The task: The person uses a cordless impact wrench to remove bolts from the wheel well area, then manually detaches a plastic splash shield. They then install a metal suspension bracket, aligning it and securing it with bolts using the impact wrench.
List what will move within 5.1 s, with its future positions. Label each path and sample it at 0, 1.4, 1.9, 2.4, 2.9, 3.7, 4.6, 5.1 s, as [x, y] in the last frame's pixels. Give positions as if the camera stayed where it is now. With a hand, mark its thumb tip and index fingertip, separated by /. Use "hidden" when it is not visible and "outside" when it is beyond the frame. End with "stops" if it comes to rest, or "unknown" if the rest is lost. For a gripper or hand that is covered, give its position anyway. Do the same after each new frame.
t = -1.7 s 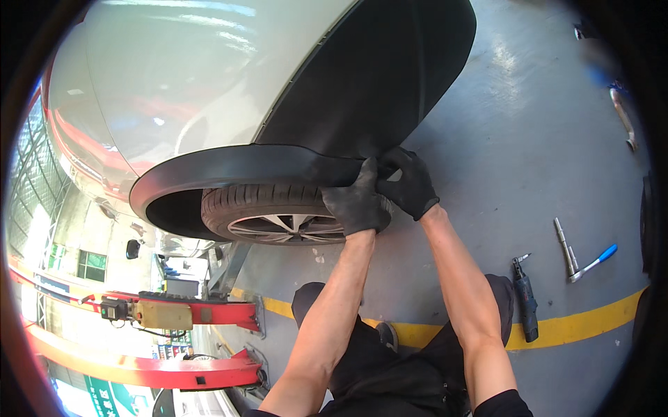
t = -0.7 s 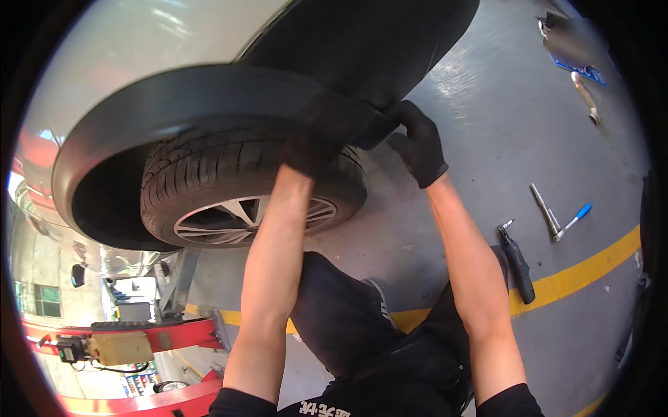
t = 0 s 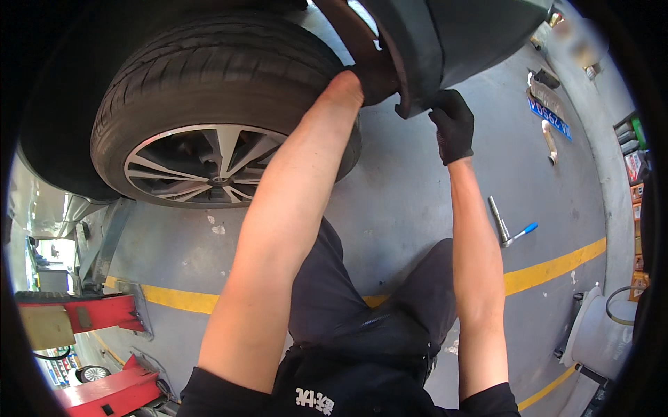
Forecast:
black plastic wheel arch trim: [409, 47] [347, 37] [369, 51] [363, 44] [302, 27] [522, 28] [551, 31] [470, 78]
left hand: [411, 81]/[415, 72] [318, 48]/[328, 34] [287, 50]/[299, 34] [283, 44]/[297, 27] [328, 80]/[338, 60] [431, 106]/[429, 77] [427, 153]/[451, 142] [402, 138]/[408, 111]
right hand: [433, 111]/[431, 98] [392, 113]/[427, 95] [391, 113]/[425, 95] [391, 110]/[435, 93] [391, 132]/[426, 103] [462, 152]/[469, 104] [468, 144]/[466, 113] [463, 136]/[469, 99]

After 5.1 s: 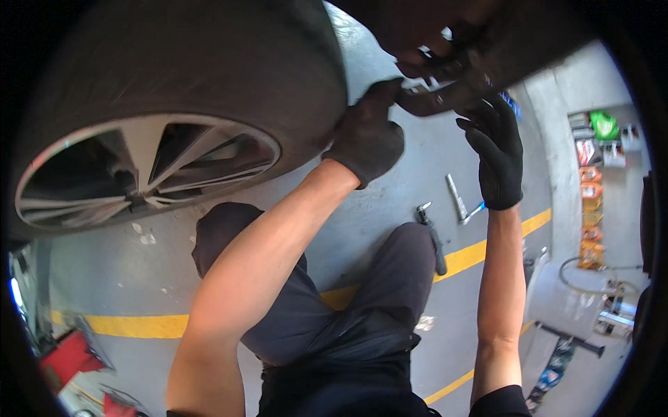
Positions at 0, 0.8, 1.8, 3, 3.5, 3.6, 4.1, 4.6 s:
black plastic wheel arch trim: [491, 73] hidden hidden hidden hidden hidden [81, 54] [81, 54]
right hand: [470, 134]/[480, 93] [458, 256]/[466, 252] [456, 257]/[466, 253] [457, 250]/[467, 247] [453, 243]/[464, 242] [453, 243]/[463, 242] [419, 381]/[417, 379] outside

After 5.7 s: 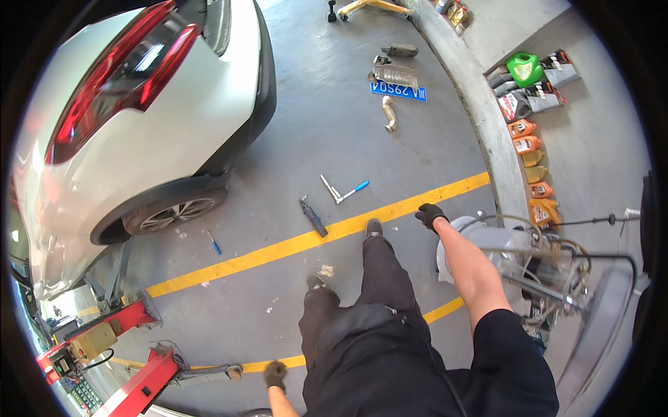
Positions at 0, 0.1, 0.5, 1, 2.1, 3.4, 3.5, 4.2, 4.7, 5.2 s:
black plastic wheel arch trim: [151, 196] [151, 196] [151, 196] [151, 196] [195, 173] [177, 200] [173, 204] [175, 202] [185, 183] [187, 182]
left hand: [285, 367]/[283, 365] [258, 347]/[257, 346] [266, 295]/[266, 297] [250, 283]/[247, 287] [244, 184]/[245, 179] [222, 168]/[223, 164] [224, 167]/[224, 163] [228, 176]/[228, 173] stops
right hand: [416, 213]/[419, 206] [416, 200]/[421, 191] [402, 137]/[405, 130] [404, 127]/[408, 127] [223, 168]/[218, 159] [231, 173]/[225, 160] [231, 172]/[227, 161] [239, 170]/[230, 159] [238, 164]/[238, 160] [240, 170]/[238, 166]

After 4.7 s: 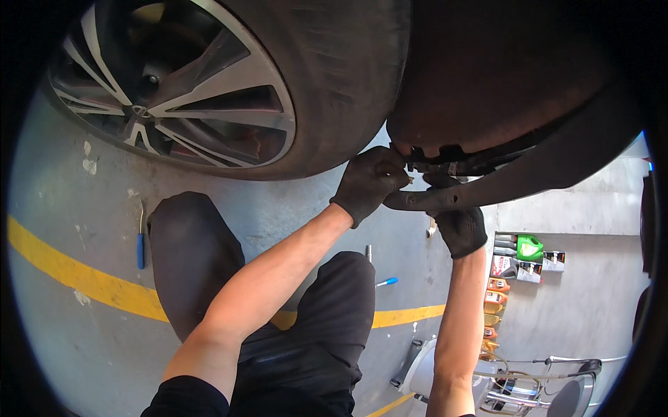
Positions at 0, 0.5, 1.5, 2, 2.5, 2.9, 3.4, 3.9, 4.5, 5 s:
black plastic wheel arch trim: [548, 165] [548, 169] [541, 171] [537, 173] [542, 175] [537, 170] stops
right hand: [449, 189]/[438, 178] [421, 193]/[414, 180] [432, 191]/[418, 168] [434, 188]/[421, 169] [423, 187]/[417, 168] [419, 190]/[415, 167] [417, 193]/[417, 181] [415, 193]/[412, 179] [416, 190]/[410, 177] [418, 195]/[416, 175]

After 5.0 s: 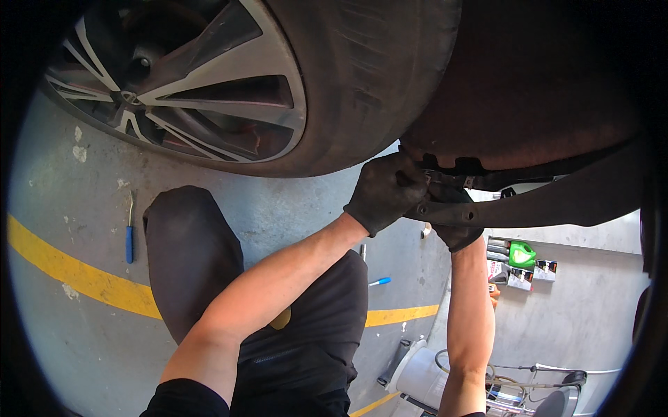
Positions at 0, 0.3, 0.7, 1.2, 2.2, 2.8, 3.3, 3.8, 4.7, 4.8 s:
black plastic wheel arch trim: [558, 204] [562, 206] [558, 204] [557, 208] [561, 213] [562, 216] [562, 217] [563, 218] [562, 189] [562, 190]
left hand: [420, 184]/[419, 175] [424, 188]/[430, 171] [420, 186]/[426, 172] [426, 185]/[422, 174] [429, 181]/[431, 170] [435, 182]/[433, 173] [435, 184]/[430, 175] [437, 184]/[435, 177] [422, 208]/[439, 166] [423, 200]/[434, 167]
right hand: [423, 202]/[423, 182] [425, 201]/[423, 185] [424, 197]/[420, 184] [433, 189]/[427, 177] [440, 194]/[429, 177] [448, 194]/[438, 178] [450, 189]/[440, 177] [452, 189]/[441, 175] [461, 213]/[457, 201] [459, 207]/[456, 201]

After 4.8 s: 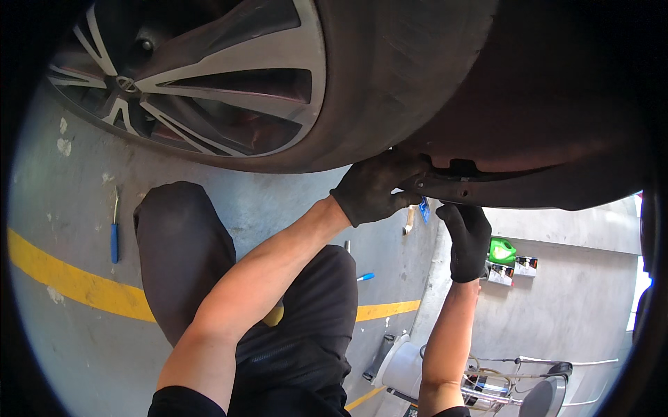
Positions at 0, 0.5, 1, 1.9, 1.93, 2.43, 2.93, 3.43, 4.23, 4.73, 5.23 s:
black plastic wheel arch trim: [548, 191] [545, 188] [543, 191] [528, 205] [526, 206] [532, 201] [530, 203] [530, 201] [531, 204] [536, 198] [540, 198]
left hand: [415, 197]/[428, 167] [416, 187]/[427, 161] [423, 155]/[410, 138] [374, 131]/[379, 122] [374, 130]/[379, 121] [379, 137]/[383, 126] [380, 143]/[383, 129] [402, 150]/[407, 137] [388, 143]/[390, 135] [391, 139]/[391, 138] [402, 140]/[400, 130]
right hand: [450, 204]/[446, 199] [446, 195]/[452, 195] [447, 185]/[451, 197] [438, 198]/[443, 195] [438, 198]/[443, 195] [420, 199]/[433, 187] [420, 201]/[438, 188] [418, 200]/[435, 187] [418, 187]/[434, 194] stops

